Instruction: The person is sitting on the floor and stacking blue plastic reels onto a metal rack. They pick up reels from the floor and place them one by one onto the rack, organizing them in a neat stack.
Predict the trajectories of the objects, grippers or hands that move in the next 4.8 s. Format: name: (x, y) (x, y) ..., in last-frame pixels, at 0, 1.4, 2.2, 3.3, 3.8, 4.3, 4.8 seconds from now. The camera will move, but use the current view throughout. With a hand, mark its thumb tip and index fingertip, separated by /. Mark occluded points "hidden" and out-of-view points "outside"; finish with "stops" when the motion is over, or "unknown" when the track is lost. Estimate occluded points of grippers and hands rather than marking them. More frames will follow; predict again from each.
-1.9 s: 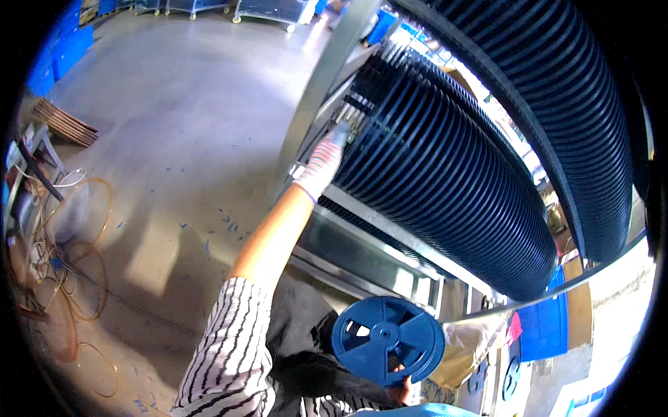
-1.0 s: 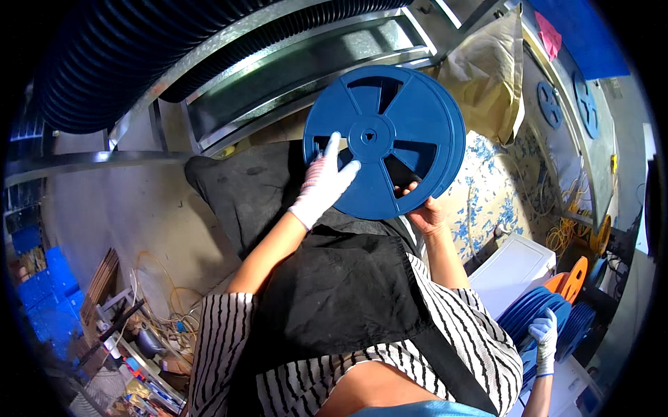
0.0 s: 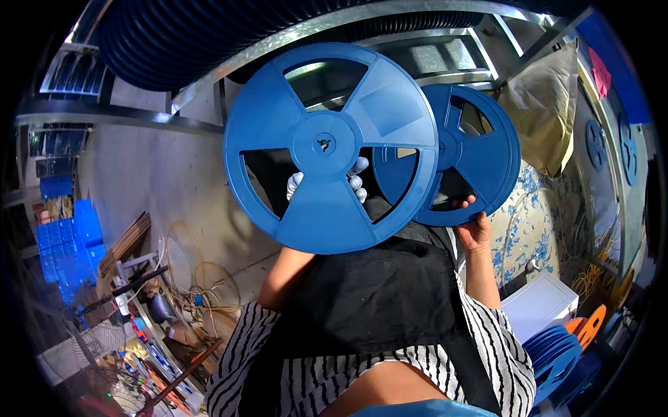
blue plastic reel: (325, 145) (125, 157) (151, 45) (155, 44) (150, 44) (109, 78) (90, 165)
blue plastic reel: (445, 150) (445, 140) (445, 135) (445, 135) (437, 135) (441, 135) (435, 135)
left hand: (305, 173)/(353, 151) (141, 172)/(139, 147) (150, 54)/(157, 40) (145, 59)/(164, 37) (160, 51)/(144, 49) (135, 94)/(111, 95) (118, 183)/(97, 184)
right hand: (484, 216)/(472, 196) (491, 191)/(480, 177) (498, 176)/(483, 162) (500, 174)/(483, 164) (494, 178)/(479, 170) (496, 178)/(480, 169) (490, 177)/(479, 166)

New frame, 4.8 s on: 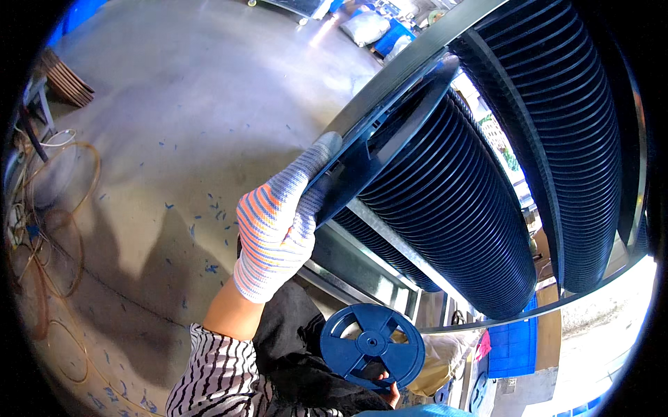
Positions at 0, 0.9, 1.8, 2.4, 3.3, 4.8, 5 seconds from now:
blue plastic reel: (374, 144) (407, 129) (391, 136) (389, 132) (385, 125) (356, 154) (353, 178)
left hand: (318, 180)/(328, 141) (388, 137)/(401, 112) (382, 142)/(387, 124) (378, 152)/(385, 128) (356, 156)/(361, 134) (311, 201)/(310, 176) (300, 228)/(299, 203)
right hand: (396, 383)/(387, 374) (394, 380)/(385, 372) (392, 379)/(384, 370) (396, 378)/(386, 370) (390, 378)/(382, 370) (392, 375)/(381, 372) (391, 365)/(383, 371)

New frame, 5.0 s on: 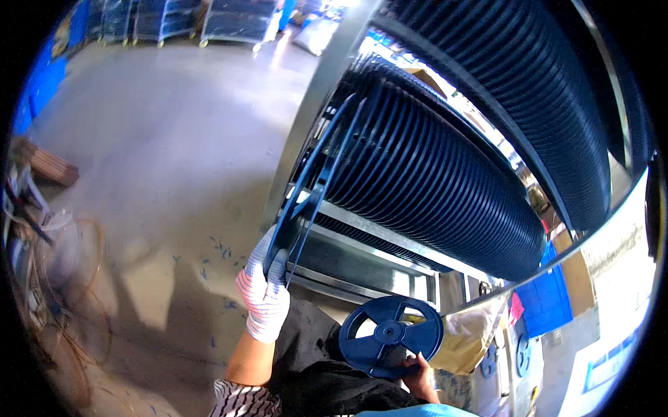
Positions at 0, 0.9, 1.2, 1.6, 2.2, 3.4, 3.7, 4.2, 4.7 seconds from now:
blue plastic reel: (311, 193) (218, 285) (252, 313) (338, 308) (339, 315) stops
blue plastic reel: (389, 333) (345, 314) (356, 317) (352, 311) (347, 319) stops
blue plastic reel: hidden (357, 135) (357, 135) (357, 135) (357, 135) (364, 125) (365, 133) (324, 151) (322, 144)
blue plastic reel: hidden (368, 142) (368, 142) (368, 142) (368, 142) (382, 131) (382, 137) (345, 155) (342, 149)
blue plastic reel: hidden (379, 148) (379, 148) (379, 148) (379, 148) (392, 138) (392, 145) (361, 161) (358, 157)
left hand: (277, 250)/(270, 229) (176, 345)/(170, 325) (211, 355)/(209, 339) (329, 345)/(327, 327) (350, 171)/(336, 128) (369, 169)/(355, 119) (367, 191)/(355, 131) (343, 229)/(311, 194) (335, 213)/(306, 177)
right hand: (419, 352)/(413, 360) (371, 324)/(378, 332) (365, 319)/(369, 320) (348, 309)/(361, 293) (387, 316)/(371, 317) (394, 323)/(375, 320) stops

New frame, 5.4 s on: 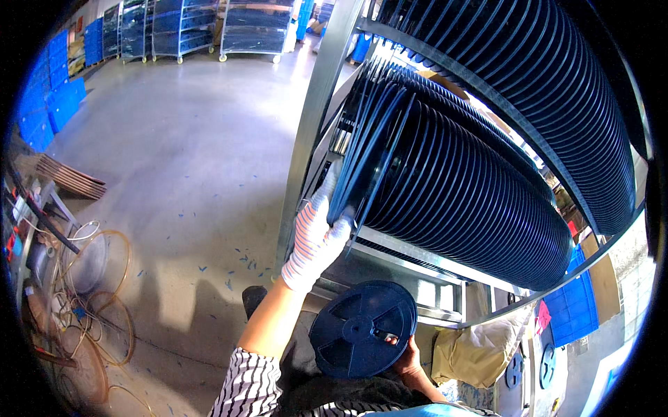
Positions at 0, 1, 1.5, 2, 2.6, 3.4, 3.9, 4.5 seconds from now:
blue plastic reel: (359, 329) (360, 329) (360, 330) (390, 327) hidden hidden hidden hidden
blue plastic reel: (366, 333) (367, 332) (367, 332) (396, 330) hidden hidden hidden hidden
blue plastic reel: (352, 154) (365, 151) (364, 149) (324, 290) (363, 333) (373, 335) (375, 333) (371, 327)
blue plastic reel: (363, 157) (379, 155) (379, 152) (341, 289) (375, 334) hidden hidden hidden
blue plastic reel: (380, 164) (394, 161) (395, 158) (355, 289) (384, 335) hidden hidden hidden
left hand: (348, 209)/(333, 164) (397, 144)/(369, 114) (382, 196)/(353, 149) (365, 352)/(340, 312) (402, 372)/(398, 341) (394, 208)/(387, 181) (403, 235)/(399, 203) (398, 188)/(386, 163)
right hand: (415, 334)/(397, 334) (413, 336)/(401, 326) (415, 335)/(401, 330) (405, 333)/(408, 321) (405, 343)/(431, 313) (421, 351)/(434, 331) (420, 347)/(428, 331) (417, 347)/(425, 330)

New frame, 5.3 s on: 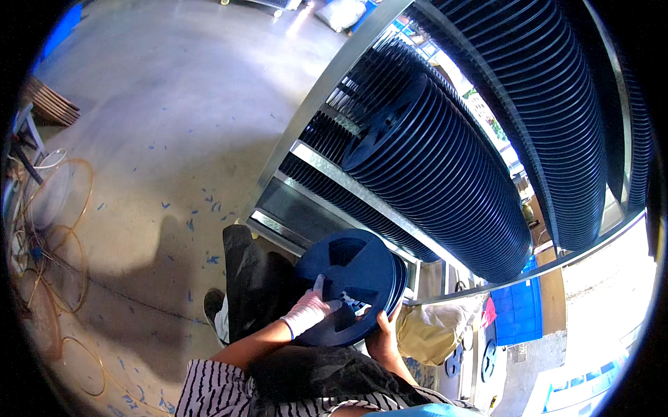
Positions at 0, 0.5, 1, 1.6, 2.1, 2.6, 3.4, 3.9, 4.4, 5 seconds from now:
blue plastic reel: (336, 287) (310, 253) (373, 133) (392, 117) (391, 121) (391, 121) (391, 121) (391, 121) (391, 121) hidden
blue plastic reel: hidden (348, 293) (339, 291) (337, 286) (335, 287) (336, 289) (363, 152) (382, 113) (375, 121) (375, 121)
left hand: (340, 303)/(319, 278) (298, 292)/(287, 248) (364, 152)/(369, 128) (384, 126)/(380, 115) (346, 142)/(341, 126) (336, 307)/(320, 280) (340, 180)/(344, 151) (382, 120)/(383, 114) (340, 134)/(338, 121) (340, 307)/(322, 277)

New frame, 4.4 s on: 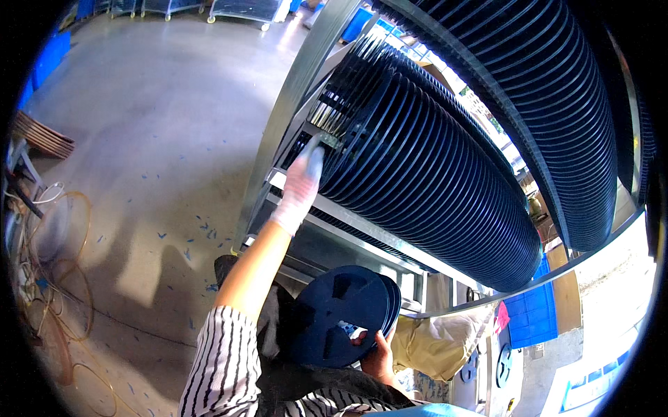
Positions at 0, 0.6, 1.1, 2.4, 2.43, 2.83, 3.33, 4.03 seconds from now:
blue plastic reel: hidden hidden (339, 333) (337, 318) (337, 318) (348, 324) (357, 331) (322, 315)
blue plastic reel: (334, 314) (338, 320) (283, 290) (348, 130) (346, 129) hidden hidden hidden
left hand: (314, 156)/(314, 140) (339, 332)/(318, 302) (289, 325)/(292, 296) (336, 132)/(332, 127) (329, 131)/(326, 126) (261, 277)/(261, 264) (290, 312)/(289, 297) (323, 332)/(323, 319)
right hand: (377, 333)/(388, 315) (373, 345)/(395, 322) (385, 340)/(398, 322) (374, 328)/(385, 310) (374, 327)/(386, 309) (410, 328)/(397, 331) (415, 353)/(402, 356) (397, 362)/(404, 344)

